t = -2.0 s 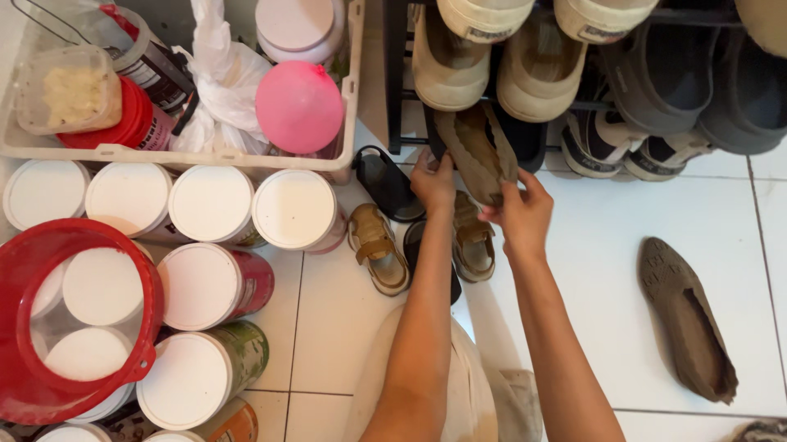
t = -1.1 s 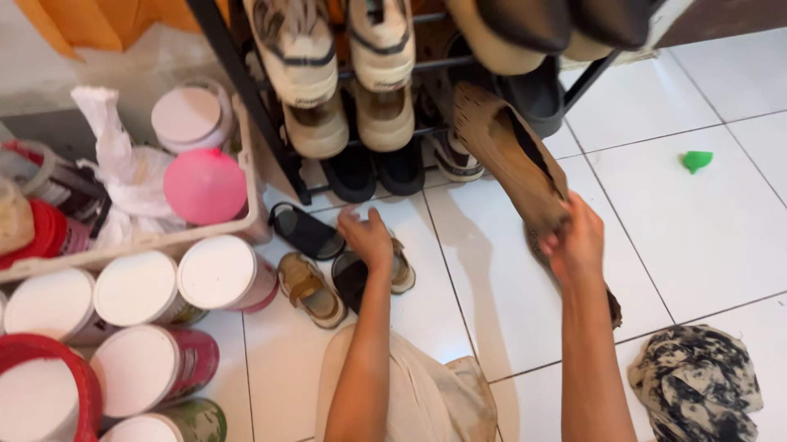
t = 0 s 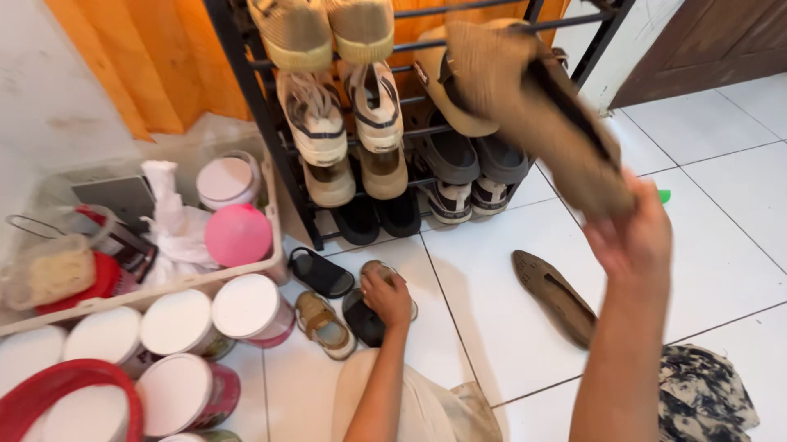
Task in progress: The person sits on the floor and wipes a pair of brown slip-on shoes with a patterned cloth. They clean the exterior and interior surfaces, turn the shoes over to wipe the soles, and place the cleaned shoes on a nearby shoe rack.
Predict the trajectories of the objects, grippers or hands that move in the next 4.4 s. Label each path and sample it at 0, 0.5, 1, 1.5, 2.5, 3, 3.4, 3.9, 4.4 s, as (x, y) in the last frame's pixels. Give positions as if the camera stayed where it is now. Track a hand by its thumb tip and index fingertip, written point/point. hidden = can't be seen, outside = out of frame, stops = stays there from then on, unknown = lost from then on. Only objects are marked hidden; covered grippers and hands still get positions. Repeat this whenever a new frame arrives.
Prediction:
brown pointed slip-on shoe: (541, 113) outside outside hidden hidden hidden hidden hidden hidden
brown pointed slip-on shoe: (556, 296) (556, 296) (556, 296) (570, 302) (531, 353) (520, 371) (520, 372) (566, 397) (557, 394)
black and cream patterned cloth: (703, 395) (703, 395) (703, 395) (703, 395) (691, 384) (649, 390) (648, 387) (656, 401) (622, 367)
left hand: (395, 273)/(379, 267) (398, 293)/(384, 286) (399, 294)/(385, 285) (428, 276)/(415, 260) (516, 399)/(504, 385) (569, 412)/(548, 383) (529, 413)/(539, 408) (539, 408)/(534, 373) (553, 419)/(529, 364)
right hand: (636, 184)/(612, 176) (493, 12)/(479, 22) (490, 33)/(481, 36) (596, 324)/(600, 320) (652, 366)/(676, 374) (641, 379)/(643, 386) (632, 382)/(642, 389) (634, 381)/(632, 380) (547, 351)/(544, 329)

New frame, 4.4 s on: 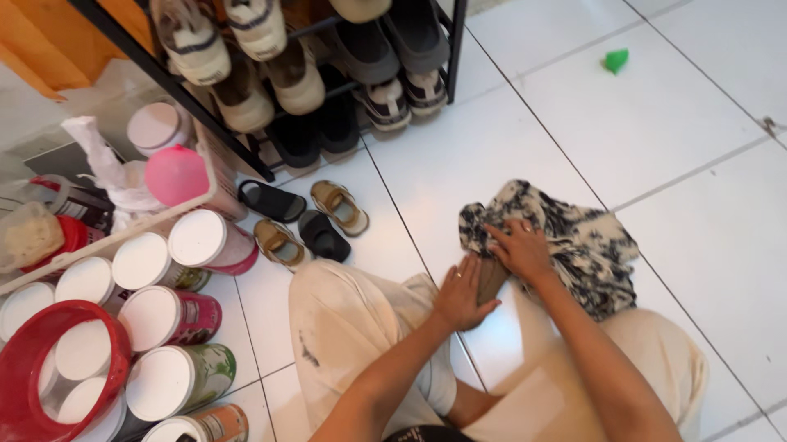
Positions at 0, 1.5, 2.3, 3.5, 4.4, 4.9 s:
brown pointed slip-on shoe: (489, 277) (489, 264) (483, 279) (489, 268) (481, 263) (469, 273)
black and cream patterned cloth: (559, 246) (566, 274) (555, 250) (553, 291) (563, 278) (543, 266)
left hand: (498, 303)/(476, 259) (496, 299)/(476, 253) (494, 303)/(472, 260) (496, 301)/(471, 258) (493, 288)/(465, 257) (464, 278)/(452, 280)
right hand: (492, 245)/(488, 225) (496, 259)/(509, 259) (477, 240)/(483, 238) (551, 249)/(565, 252) (554, 246)/(566, 248) (473, 272)/(479, 270)

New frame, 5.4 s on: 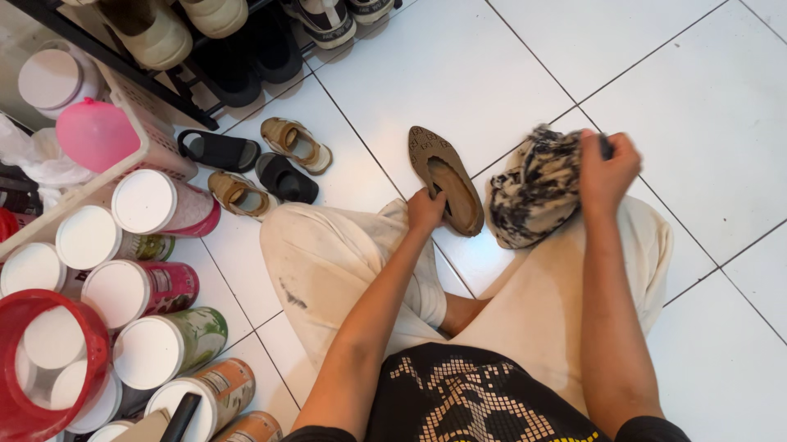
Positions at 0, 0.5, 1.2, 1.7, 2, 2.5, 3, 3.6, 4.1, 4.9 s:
brown pointed slip-on shoe: (445, 179) (436, 117) outside (778, 1) (625, 58) (662, 69) (614, 79) (432, 164) (430, 174) (433, 176)
left hand: (444, 192)/(437, 198) (452, 152)/(443, 152) (415, 176)/(424, 189) (448, 178)/(453, 192) (455, 185)/(458, 198) (460, 189)/(461, 197) (469, 187)/(470, 195) (417, 198)/(420, 199) (421, 213)/(413, 202) (495, 164)/(493, 174)
right hand: (589, 134)/(598, 159) (444, 185)/(457, 153) (695, 58)/(671, 57) (716, 80)/(694, 87) (661, 76)/(653, 90) (678, 93)/(669, 109) (617, 99)/(625, 114) (434, 225)/(440, 209) (534, 175)/(549, 175) (531, 168)/(538, 196)

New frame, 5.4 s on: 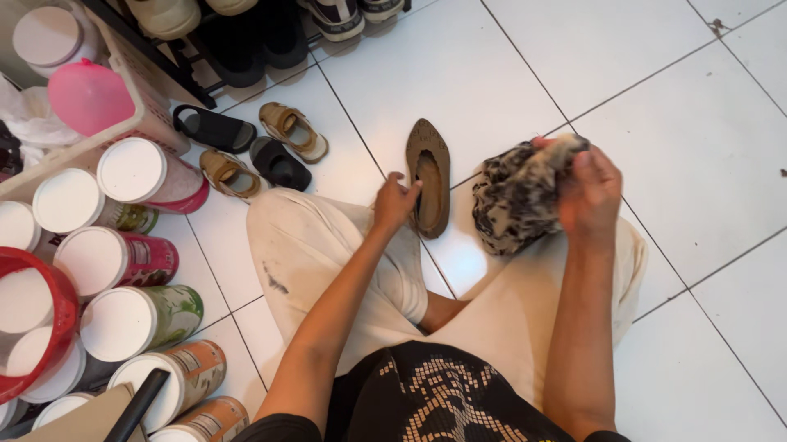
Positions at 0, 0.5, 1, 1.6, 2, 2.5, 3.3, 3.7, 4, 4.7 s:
brown pointed slip-on shoe: (428, 177) (428, 170) (429, 173) (431, 177) (438, 180) (435, 180) (446, 173) stops
black and cream patterned cloth: (523, 194) (500, 197) (498, 200) (497, 201) (505, 204) (502, 201) (512, 201) (520, 195) (516, 195) (515, 187)
left hand: (418, 183)/(401, 175) (421, 202)/(411, 175) (418, 207)/(409, 173) (430, 211)/(410, 181) (427, 216)/(414, 180) (432, 209)/(409, 175) (421, 160)/(436, 144) (418, 161)/(434, 139) (415, 181)/(428, 136) (426, 191)/(426, 128)
right hand: (573, 158)/(561, 149) (423, 200)/(435, 174) (437, 199)/(428, 192) (433, 182)/(432, 182) (433, 207)/(446, 198) (424, 196)/(440, 171) (439, 190)/(442, 172) (448, 188)/(439, 178) (438, 186)/(434, 176) (441, 175)/(429, 162)

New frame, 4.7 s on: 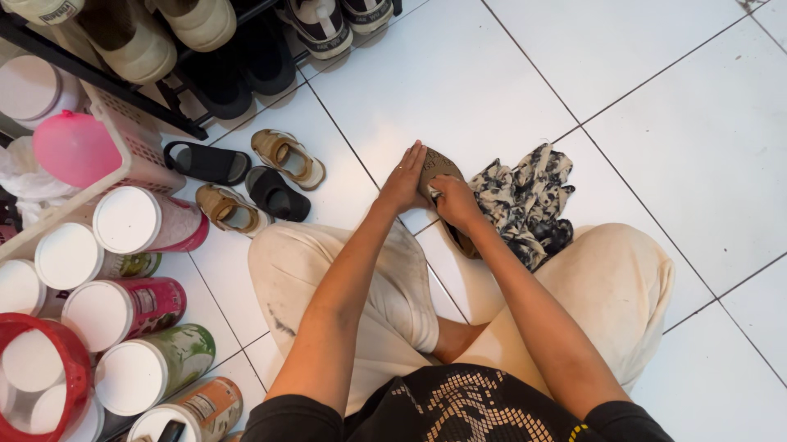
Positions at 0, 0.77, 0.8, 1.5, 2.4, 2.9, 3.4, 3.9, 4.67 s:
black and cream patterned cloth: (523, 205) (526, 208) (526, 207) (520, 207) (527, 211) (518, 215) (522, 216) (522, 215) (521, 226)
left hand: (430, 210)/(424, 144) (428, 197)/(436, 146) (428, 196)/(438, 146) (423, 200)/(430, 150) (428, 200)/(437, 149) (423, 206)/(435, 149) (422, 204)/(434, 145) (419, 194)/(431, 147) (424, 202)/(432, 145)
right hand: (443, 195)/(430, 182) (441, 206)/(434, 199) (439, 204)/(434, 199) (438, 200)/(448, 188) (441, 199)/(439, 186) (440, 198)/(435, 194) (468, 237)/(459, 236) (437, 207)/(430, 198) (515, 213)/(514, 219)

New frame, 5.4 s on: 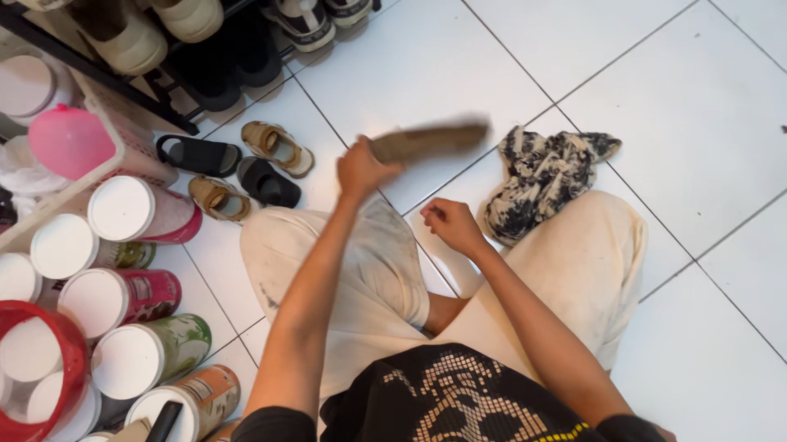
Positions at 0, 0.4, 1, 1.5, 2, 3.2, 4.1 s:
brown pointed slip-on shoe: (425, 142) (412, 46) (438, 0) (434, 38) (424, 105) (400, 186) (415, 187)
black and cream patterned cloth: (544, 182) (544, 182) (544, 182) (544, 182) (544, 182) (472, 180) (520, 179)
left hand: (403, 166)/(374, 150) (375, 66)/(391, 74) (401, 78)/(415, 96) (401, 73)/(414, 91) (416, 133)/(416, 154) (405, 219)/(385, 166) (390, 204)/(396, 173)
right hand: (433, 216)/(428, 217) (439, 211)/(438, 211) (438, 218)/(440, 219) (435, 225)/(439, 224) (435, 224)/(438, 222) (417, 192)/(411, 187) (575, 154)/(578, 146)

